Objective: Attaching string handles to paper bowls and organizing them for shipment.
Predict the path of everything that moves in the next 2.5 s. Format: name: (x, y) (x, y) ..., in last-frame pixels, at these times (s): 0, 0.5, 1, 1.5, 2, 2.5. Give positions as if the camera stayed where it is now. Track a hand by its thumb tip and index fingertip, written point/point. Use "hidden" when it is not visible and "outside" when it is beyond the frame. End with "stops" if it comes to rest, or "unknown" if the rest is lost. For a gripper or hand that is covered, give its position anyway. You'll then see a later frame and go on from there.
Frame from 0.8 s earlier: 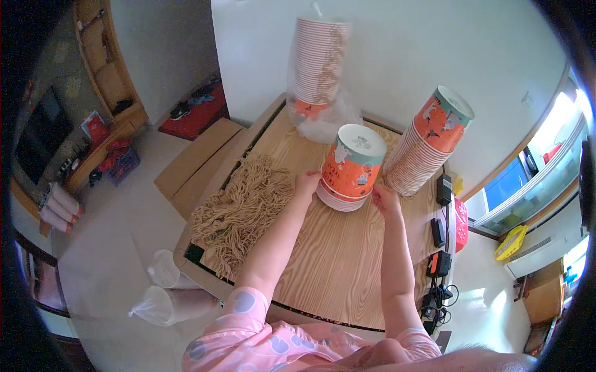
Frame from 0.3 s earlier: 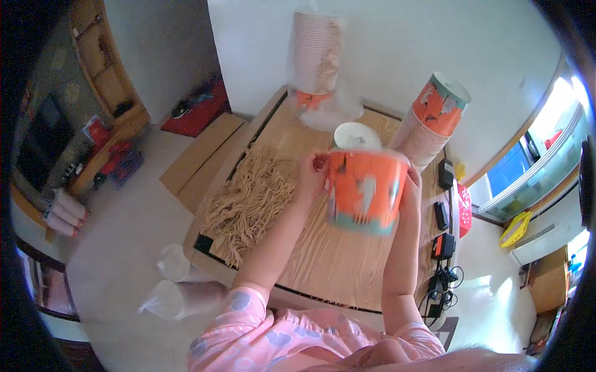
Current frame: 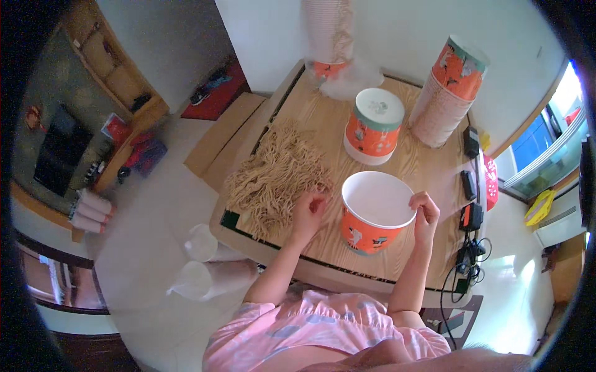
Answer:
orange paper bowl: (376, 211) (378, 229) (378, 229) (378, 229) (377, 228) (369, 244)
beige string handle: hidden (315, 221) (324, 281) (352, 279) (444, 293) (417, 296)
left hand: (324, 203)/(322, 198) (319, 237)/(317, 236) (331, 297)/(332, 293) (339, 276)/(344, 267) (342, 230)/(334, 219) (348, 213)/(349, 207)
right hand: (415, 207)/(415, 208) (425, 243)/(423, 244) (335, 300)/(333, 284) (358, 291)/(359, 289) (460, 298)/(456, 297) (436, 280)/(437, 281)

